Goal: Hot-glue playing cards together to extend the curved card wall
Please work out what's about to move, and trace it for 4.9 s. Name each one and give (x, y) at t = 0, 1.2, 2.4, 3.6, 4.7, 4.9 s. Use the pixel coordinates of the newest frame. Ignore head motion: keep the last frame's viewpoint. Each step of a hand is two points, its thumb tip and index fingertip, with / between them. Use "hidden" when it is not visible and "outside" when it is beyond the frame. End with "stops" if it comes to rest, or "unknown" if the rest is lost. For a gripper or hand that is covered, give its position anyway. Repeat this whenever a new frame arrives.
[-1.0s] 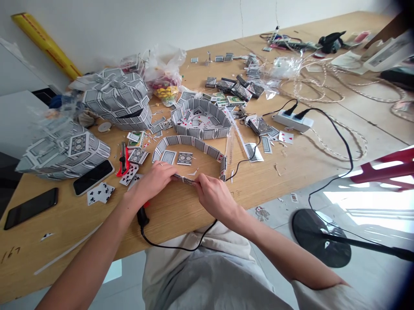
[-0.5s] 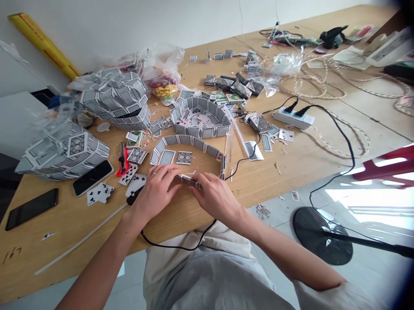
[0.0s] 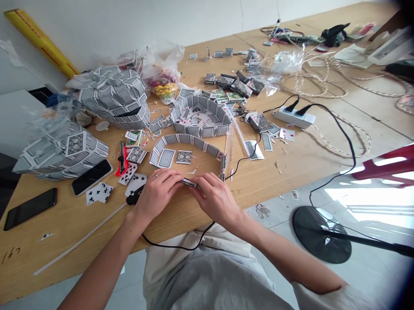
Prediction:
left hand: (181, 182)/(184, 179) (185, 181)/(188, 182) (184, 180)/(184, 179) (190, 181)/(193, 182) (189, 187)/(182, 184) (190, 188)/(181, 184)
right hand: (193, 186)/(190, 184) (195, 184)/(193, 188) (195, 183)/(193, 190) (195, 183)/(193, 182) (186, 175)/(188, 179) (186, 175)/(187, 178)

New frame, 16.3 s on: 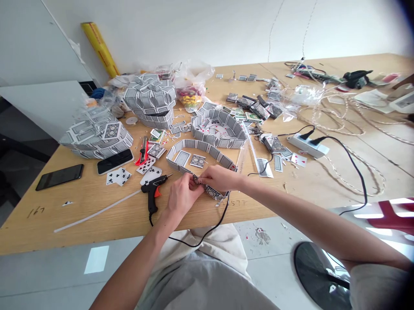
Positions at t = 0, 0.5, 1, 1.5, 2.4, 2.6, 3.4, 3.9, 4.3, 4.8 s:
curved playing-card wall strip: (204, 147) (204, 148) (203, 147) (203, 148) (204, 148) (204, 148) (199, 155) (195, 160) stops
left hand: (199, 185)/(195, 184) (199, 185)/(195, 184) (199, 186)/(194, 184) (195, 188)/(193, 186) (196, 188)/(193, 185) (196, 188)/(194, 186) (186, 186)/(183, 184) (158, 196)/(149, 203) (153, 193)/(149, 199) (156, 201)/(160, 203)
right hand: (199, 180)/(210, 187) (199, 180)/(208, 190) (199, 181)/(208, 190) (198, 181)/(207, 190) (199, 180)/(205, 189) (198, 181)/(203, 188) (206, 178)/(194, 175) (209, 177)/(195, 173) (208, 179)/(196, 174) (208, 180)/(197, 178)

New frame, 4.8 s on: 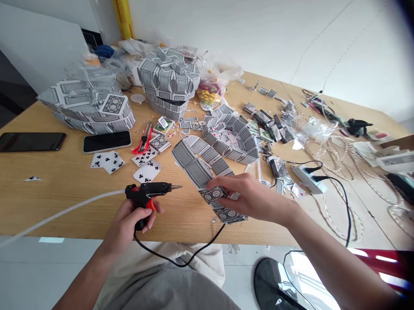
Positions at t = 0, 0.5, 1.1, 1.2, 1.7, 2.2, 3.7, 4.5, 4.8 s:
black and red hot glue gun: (146, 194) (161, 193) (161, 192) (162, 192) (163, 191) (165, 192) (163, 194) (162, 193) (166, 191)
left hand: (151, 206)/(155, 208) (169, 200)/(170, 209) (170, 199)/(172, 210) (170, 200)/(172, 211) (173, 200)/(174, 209) (175, 200)/(173, 211) (173, 202)/(161, 218) (171, 204)/(157, 219) (173, 201)/(163, 210)
right hand: (219, 198)/(207, 191) (221, 197)/(207, 192) (227, 195)/(211, 187) (228, 195)/(211, 187) (228, 195)/(210, 187) (227, 196)/(208, 188) stops

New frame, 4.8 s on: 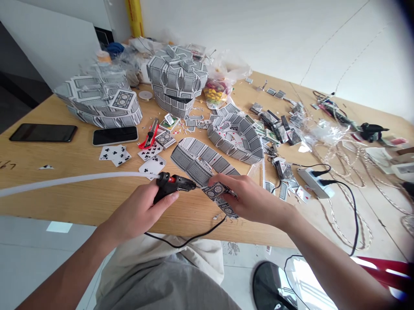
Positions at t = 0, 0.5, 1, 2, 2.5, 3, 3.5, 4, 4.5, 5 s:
black and red hot glue gun: (171, 184) (168, 185) (167, 190) (185, 205) (186, 207) stops
left hand: (177, 194)/(166, 203) (174, 194)/(166, 204) (176, 200)/(173, 204) (185, 213)/(184, 201) (185, 214)/(183, 201) stops
right hand: (228, 195)/(209, 188) (228, 194)/(209, 187) (225, 192)/(209, 184) (217, 183)/(198, 174) (216, 183)/(199, 176) stops

